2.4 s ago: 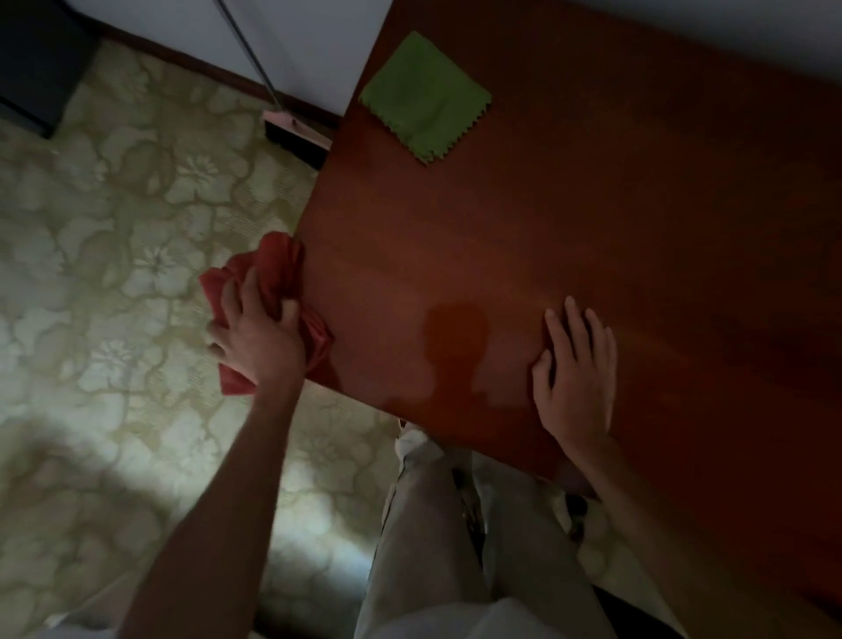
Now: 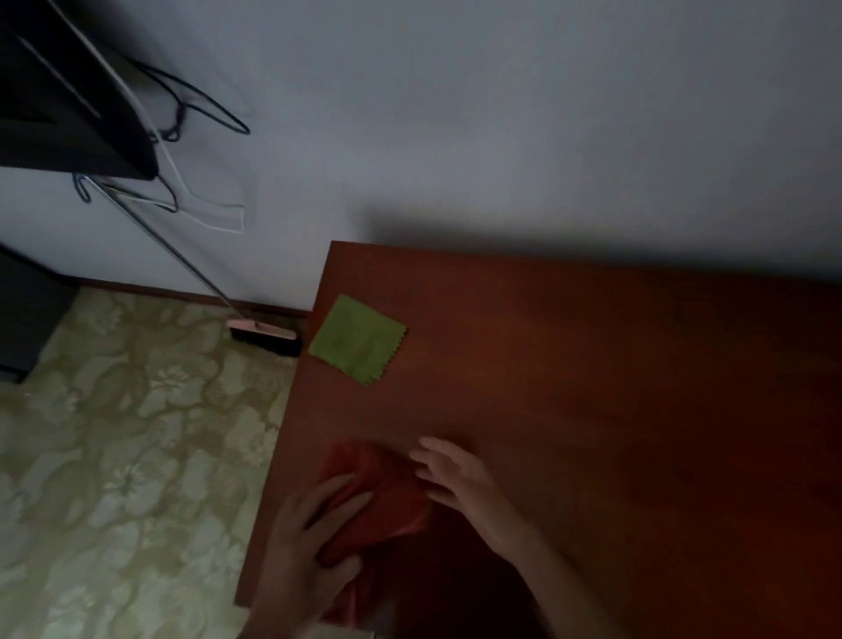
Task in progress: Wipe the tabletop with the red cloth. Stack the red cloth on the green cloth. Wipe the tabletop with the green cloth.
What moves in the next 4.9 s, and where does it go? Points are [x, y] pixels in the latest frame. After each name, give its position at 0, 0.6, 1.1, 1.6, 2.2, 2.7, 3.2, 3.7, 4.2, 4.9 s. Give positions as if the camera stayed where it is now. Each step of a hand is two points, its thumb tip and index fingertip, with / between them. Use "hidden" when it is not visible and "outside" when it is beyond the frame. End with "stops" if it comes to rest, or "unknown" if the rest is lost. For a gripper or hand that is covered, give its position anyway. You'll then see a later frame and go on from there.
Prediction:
red cloth: [370, 511] [376, 275] [379, 276] [374, 275] [378, 283] stops
green cloth: [358, 339] [358, 339] [358, 339] [358, 339] [358, 339] [344, 360] [319, 413] outside [322, 564] [267, 543]
left hand: [358, 561]/[373, 490] [355, 273]/[335, 209] [358, 257]/[355, 241] [337, 269]/[336, 228] [347, 307]/[343, 280] [357, 384]/[344, 347] [337, 418]/[334, 397] outside [335, 616]/[326, 566] [286, 553]/[273, 511]
right hand: [418, 462]/[412, 447] [377, 280]/[380, 267] [388, 274]/[395, 264] [401, 276]/[425, 235] [411, 340]/[389, 303] [428, 390]/[426, 347] [571, 578]/[579, 532] [577, 631]/[559, 578] [533, 591]/[540, 544] [513, 586]/[540, 541]

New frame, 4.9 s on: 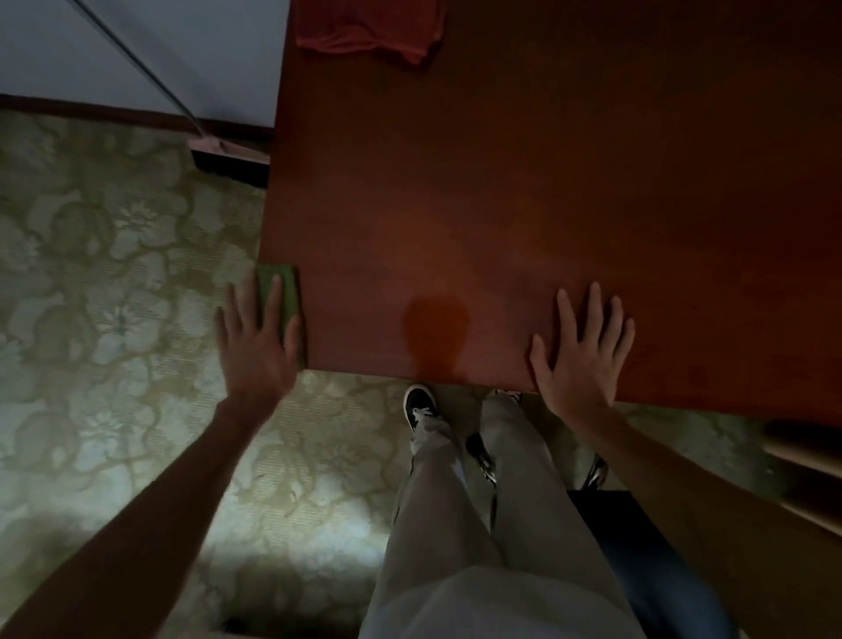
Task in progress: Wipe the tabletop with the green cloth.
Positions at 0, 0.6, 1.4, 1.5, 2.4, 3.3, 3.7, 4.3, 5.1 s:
green cloth: [272, 303] [356, 293] [469, 291] [377, 278] [420, 268] [518, 255] [627, 257] [531, 256] [686, 268]
left hand: [295, 314]/[274, 280] [398, 304]/[384, 265] [502, 314]/[491, 272] [412, 289]/[390, 253] [453, 286]/[429, 253] [546, 279]/[529, 240] [666, 275]/[650, 231] [564, 259]/[532, 231] [712, 301]/[704, 259]
right hand: [539, 335]/[568, 295] [551, 334]/[568, 294] [736, 334]/[752, 292] [781, 336]/[802, 303] [786, 336]/[806, 306] [788, 345]/[805, 309] [828, 353]/outside outside outside

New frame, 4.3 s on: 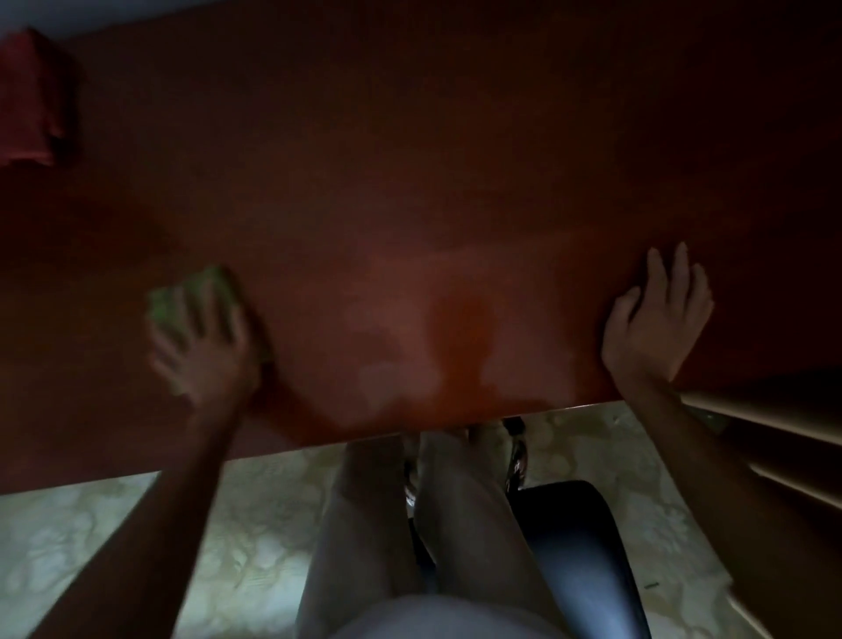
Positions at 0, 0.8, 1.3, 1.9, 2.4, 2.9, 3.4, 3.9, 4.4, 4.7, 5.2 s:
green cloth: [204, 320] [363, 288] [406, 280] [207, 314] [594, 347] [298, 295] [676, 330] [365, 354] [615, 244] [428, 270] [828, 307]
left hand: [237, 314]/[210, 292] [397, 314]/[385, 271] [454, 303]/[439, 259] [245, 317]/[223, 299] [659, 387]/[644, 328] [347, 279]/[309, 260] [720, 376]/[724, 328] [412, 353]/[375, 330] [652, 268]/[634, 221] [473, 254]/[430, 236] outside
right hand: [642, 290]/[663, 254] [643, 291]/[664, 255] [640, 293]/[663, 255] [640, 297]/[661, 256] [665, 295]/[664, 258] [774, 296]/[784, 261] [780, 310]/[786, 265] [779, 308]/[784, 266] [789, 310]/[779, 265] [767, 313]/[765, 263] outside

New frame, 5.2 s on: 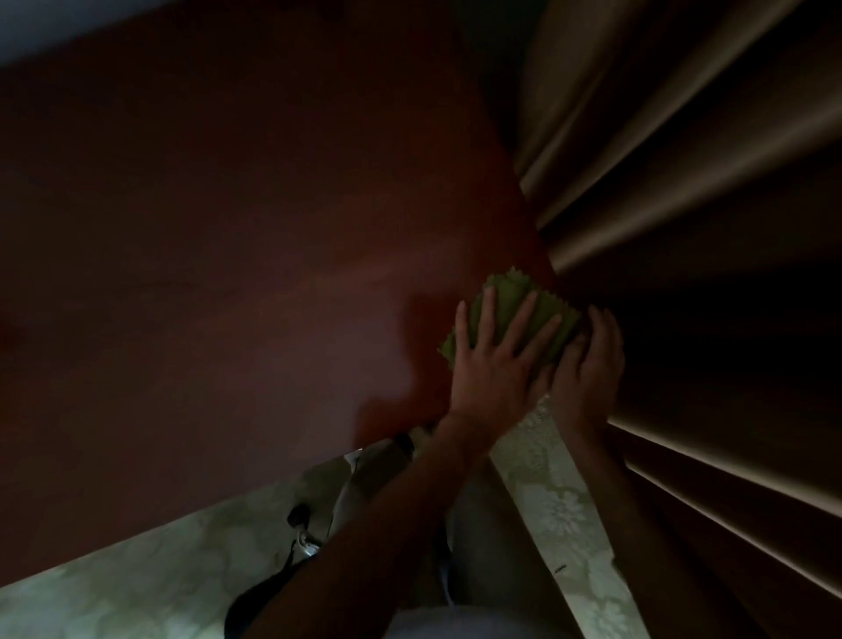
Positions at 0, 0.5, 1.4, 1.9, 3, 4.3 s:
green cloth: [509, 329] [345, 222] [341, 189] [228, 238] [138, 269] outside
left hand: [549, 375]/[551, 323] [393, 236]/[371, 197] [386, 196]/[361, 162] [263, 250]/[247, 215] [176, 274]/[154, 236] outside
right hand: [579, 332]/[585, 306] [582, 331]/[557, 339] [529, 201]/[524, 213] [536, 203]/[540, 214] [518, 215]/[527, 211] [282, 219]/[282, 181]

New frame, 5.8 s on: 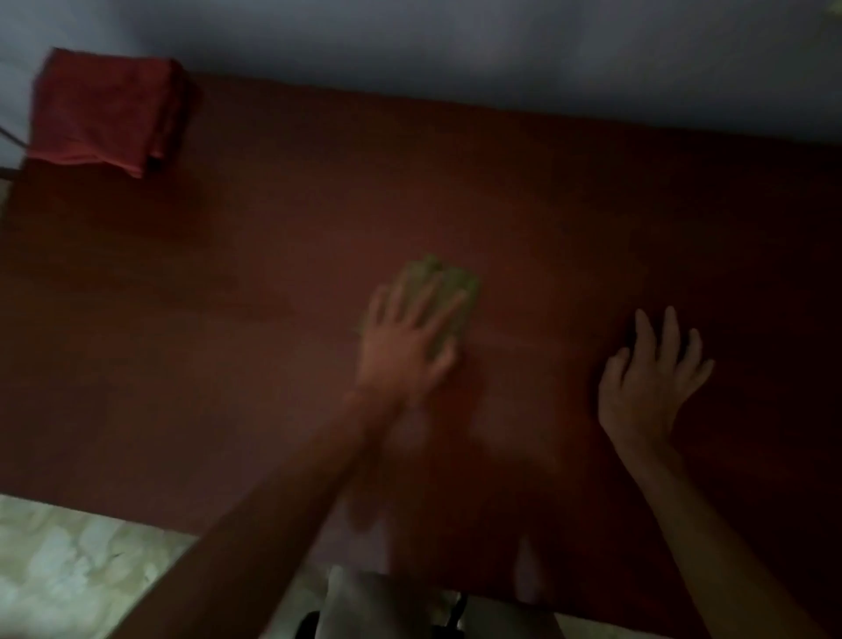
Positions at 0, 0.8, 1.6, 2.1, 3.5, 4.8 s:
green cloth: [425, 306] [286, 255] [322, 262] [19, 238] [306, 134] [510, 159]
left hand: [450, 341]/[460, 291] [307, 285]/[318, 244] [334, 306]/[355, 271] [67, 243]/[47, 221] [350, 154]/[334, 124] [522, 191]/[541, 152]
right hand: [625, 352]/[645, 318] [349, 282]/[360, 246] [353, 281]/[367, 244] [352, 282]/[363, 246] [512, 226]/[527, 196] [547, 236]/[570, 185]

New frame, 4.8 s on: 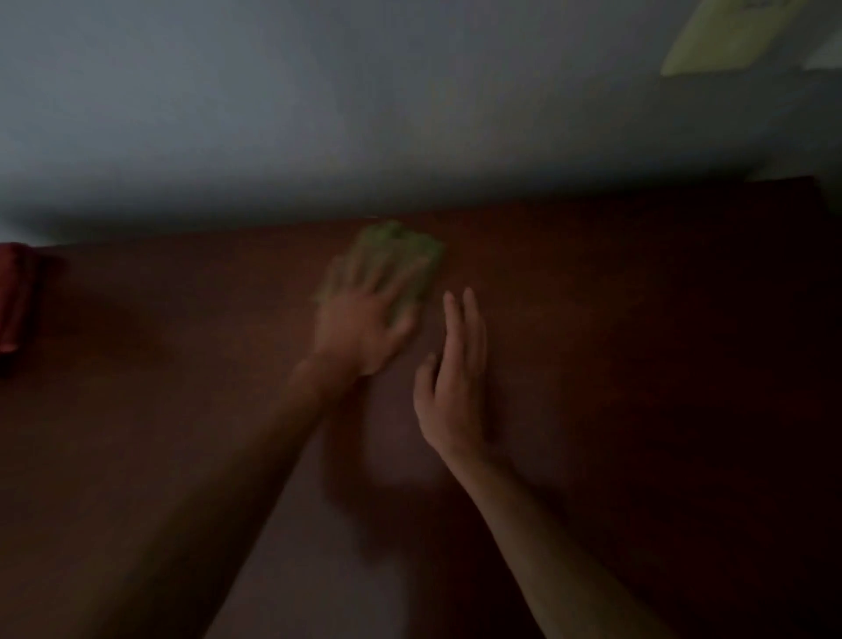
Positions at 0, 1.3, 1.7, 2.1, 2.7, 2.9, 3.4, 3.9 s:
green cloth: [385, 270] [382, 225] [730, 231] [694, 185] [809, 450] [707, 222] [786, 325] [153, 349]
left hand: [407, 300]/[418, 255] [424, 240]/[392, 212] [776, 279]/[758, 240] [725, 218]/[708, 182] [824, 514]/outside [743, 269]/[737, 226] [797, 383]/[802, 342] [213, 348]/[178, 334]
right hand: [436, 354]/[447, 294] [762, 325]/[776, 285] [826, 328]/outside outside outside outside outside [698, 355]/[705, 322]

